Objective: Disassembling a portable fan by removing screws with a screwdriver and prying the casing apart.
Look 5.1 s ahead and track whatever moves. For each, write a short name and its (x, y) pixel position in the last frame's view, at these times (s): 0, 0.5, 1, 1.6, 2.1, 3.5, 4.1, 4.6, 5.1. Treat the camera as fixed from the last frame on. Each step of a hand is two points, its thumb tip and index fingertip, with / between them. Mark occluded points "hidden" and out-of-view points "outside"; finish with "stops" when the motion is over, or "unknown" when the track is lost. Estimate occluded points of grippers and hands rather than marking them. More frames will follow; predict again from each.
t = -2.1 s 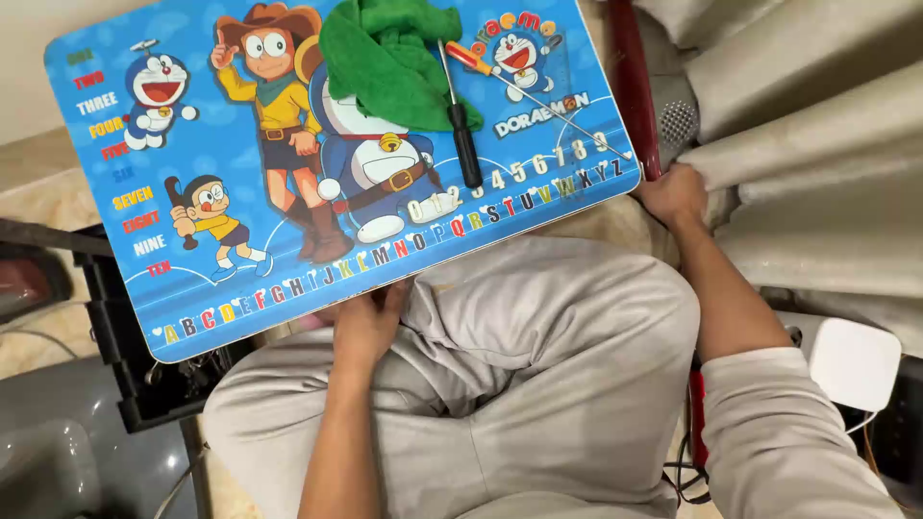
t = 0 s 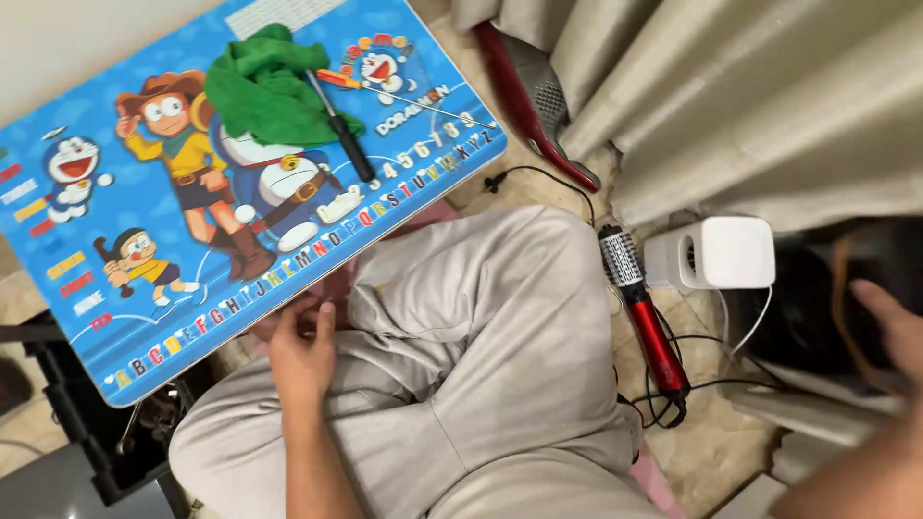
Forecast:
black portable fan with clear tank: hidden hidden (360, 265) (258, 267) (260, 273) (81, 342) (101, 329) (91, 346) (93, 341)
black oblong fan lid: hidden hidden outside outside (196, 160) (364, 215) (295, 218) (271, 207) (282, 144)
left hand: (329, 310)/(316, 304) (327, 310)/(319, 303) (345, 395)/(337, 312) (227, 385)/(200, 347) (239, 391)/(204, 348) (171, 380)/(230, 299) (227, 339)/(266, 315) (217, 376)/(244, 307) (214, 378)/(243, 302)

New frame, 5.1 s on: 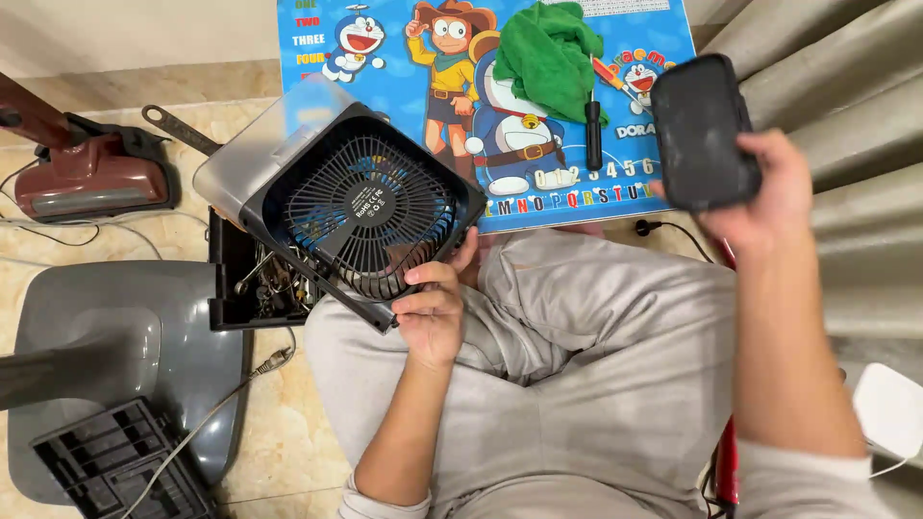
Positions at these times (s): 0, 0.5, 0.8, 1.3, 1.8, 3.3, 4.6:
black portable fan with clear tank: (346, 199) (346, 203) (374, 213) (411, 183) (397, 181) (452, 188) (421, 162)
black oblong fan lid: (705, 133) (671, 62) (652, 59) (658, 44) stops
orange-handled screwdriver: (617, 82) (617, 82) (617, 82) (623, 90) (631, 97) (714, 19) outside
left hand: (414, 280)/(469, 229) (411, 262)/(463, 244) (408, 271)/(490, 277) (416, 268)/(480, 269) (438, 274)/(465, 271) (386, 248)/(362, 235) (433, 131)/(419, 80)
right hand: (745, 138)/(710, 114) (719, 50)/(708, 57) (687, 71)/(700, 52) (676, 150)/(684, 131) (698, 144)/(688, 139) (600, 90)/(708, 16) (568, 54)/outside

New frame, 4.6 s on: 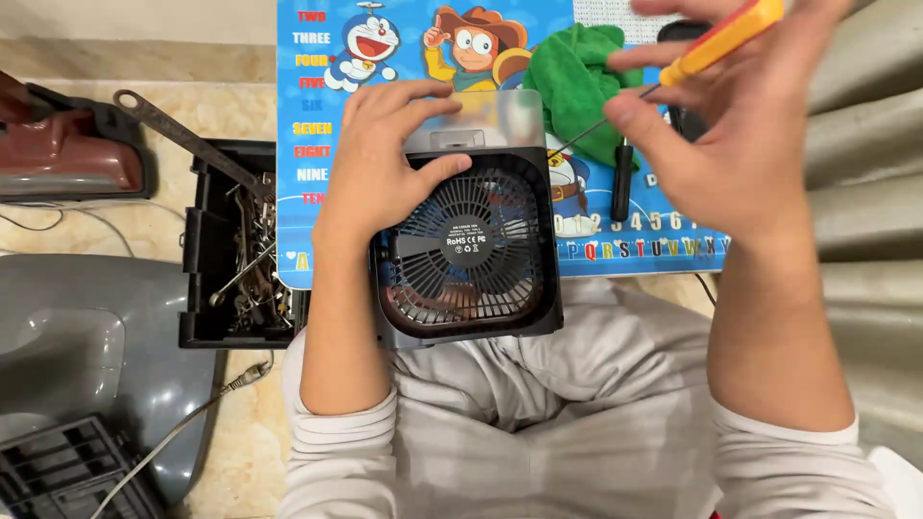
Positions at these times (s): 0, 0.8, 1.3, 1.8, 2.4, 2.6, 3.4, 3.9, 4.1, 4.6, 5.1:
black portable fan with clear tank: (464, 223) (500, 260) (500, 260) (500, 260) (478, 264) stops
orange-handled screwdriver: (681, 68) (692, 107) (692, 107) (692, 107) (681, 120) (680, 103) (650, 89) (668, 74) (680, 76) (669, 91) (656, 95)
blue Doraemon lap table: (512, 130) (526, 139) (525, 173) stops
left hand: (467, 165)/(457, 112) (291, 211)/(294, 211) (281, 244)/(275, 233) (312, 203)/(268, 165) (470, 207)/(469, 156) (465, 202)/(467, 156) stops
right hand: (622, 101)/outside (749, 240)/(755, 223) (744, 268)/(748, 253) (783, 239)/(834, 193) (689, 116)/(698, 48) (654, 106)/(738, 48) (641, 87)/(695, 31) (626, 76)/(707, 35) (635, 67)/(700, 40) (631, 106)/(720, 64) (633, 114)/(690, 58)

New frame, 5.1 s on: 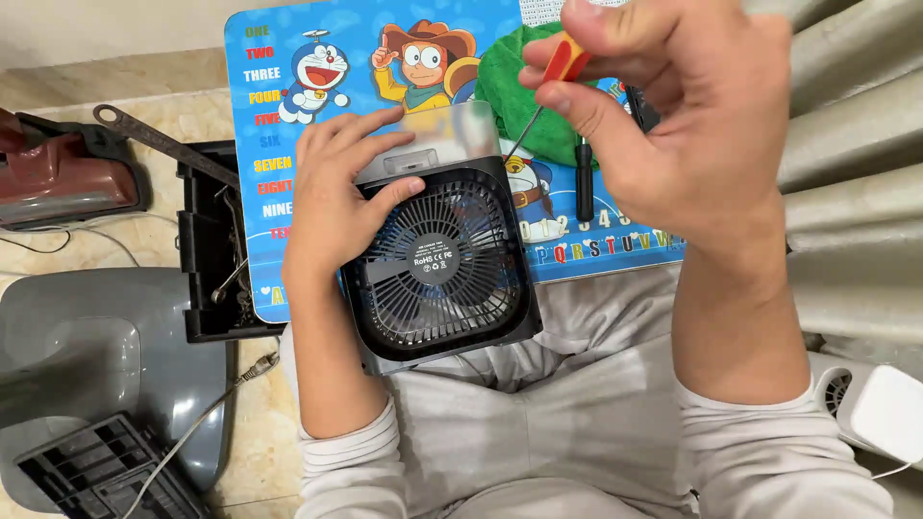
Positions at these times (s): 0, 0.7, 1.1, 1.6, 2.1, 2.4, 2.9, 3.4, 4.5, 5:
orange-handled screwdriver: (555, 75) (569, 76) (556, 80) (575, 78) (566, 80) (566, 86) (577, 74) (579, 74) (568, 76) (567, 78)
right hand: (547, 91)/(582, 36) (540, 85)/(601, 55) (554, 87)/(578, 37) (545, 86)/(612, 75) (521, 110)/(601, 51) (566, 83)/(599, 50) (568, 84)/(601, 40) (557, 79)/(593, 37) (534, 96)/(589, 29) (558, 86)/(590, 37)

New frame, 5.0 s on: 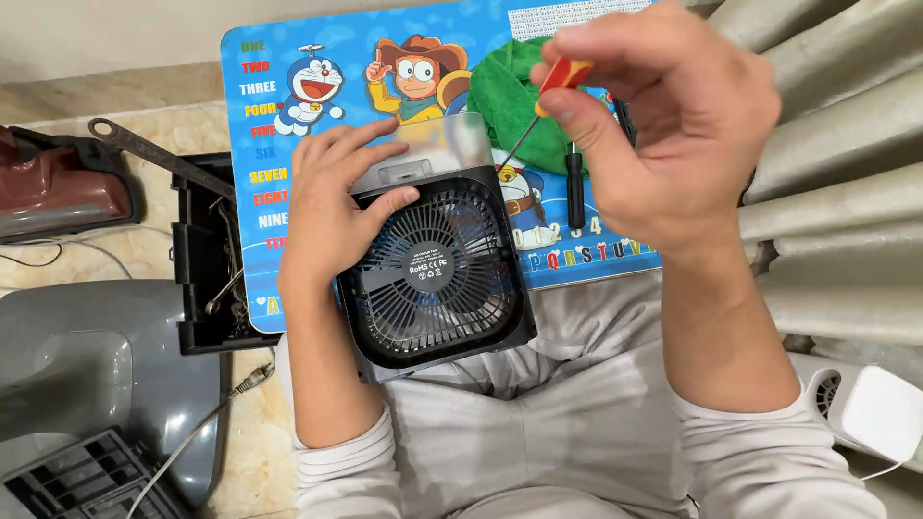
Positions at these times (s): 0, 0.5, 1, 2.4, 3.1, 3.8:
orange-handled screwdriver: (554, 89) (548, 93) (562, 92) (538, 84) (535, 65) (505, 65)
left hand: (418, 196)/(406, 149) (415, 198)/(404, 150) (415, 196)/(403, 148) (412, 198)/(401, 150) (587, 91)/(589, 22) (575, 73)/(573, 19)
right hand: (544, 98)/(573, 52) (538, 101)/(566, 53) (543, 92)/(577, 51) (540, 96)/(585, 34) (499, 159)/(508, 134) (487, 177)/(483, 160)

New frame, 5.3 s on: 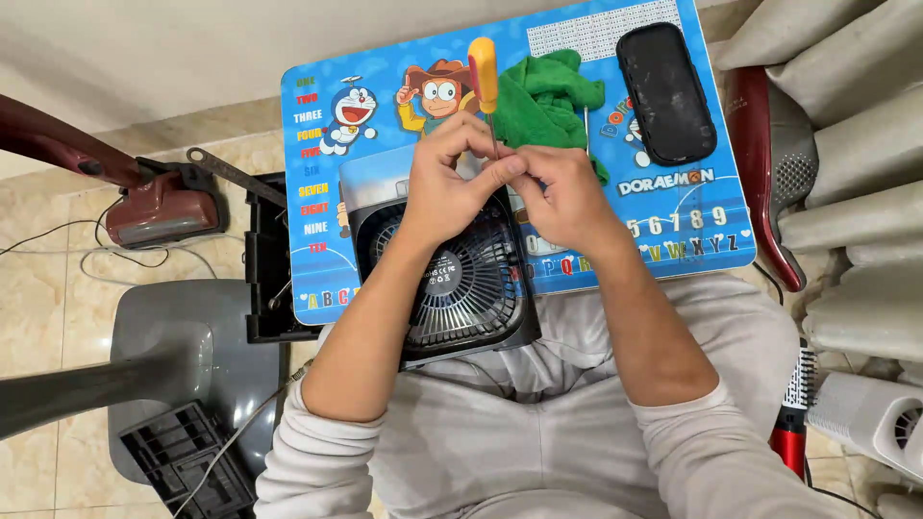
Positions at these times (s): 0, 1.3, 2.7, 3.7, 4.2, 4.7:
orange-handled screwdriver: (486, 94) (488, 94) (490, 90) (475, 104) (483, 90) (585, 57)
left hand: (524, 161)/(508, 159) (524, 164)/(497, 165) (523, 163)/(503, 162) (523, 162)/(502, 159) (527, 165)/(503, 164) (459, 122)/(490, 117)
right hand: (509, 162)/(509, 190) (507, 162)/(505, 172) (509, 168)/(515, 189) (510, 170)/(515, 192) (506, 164)/(506, 173) (522, 199)/(528, 156)

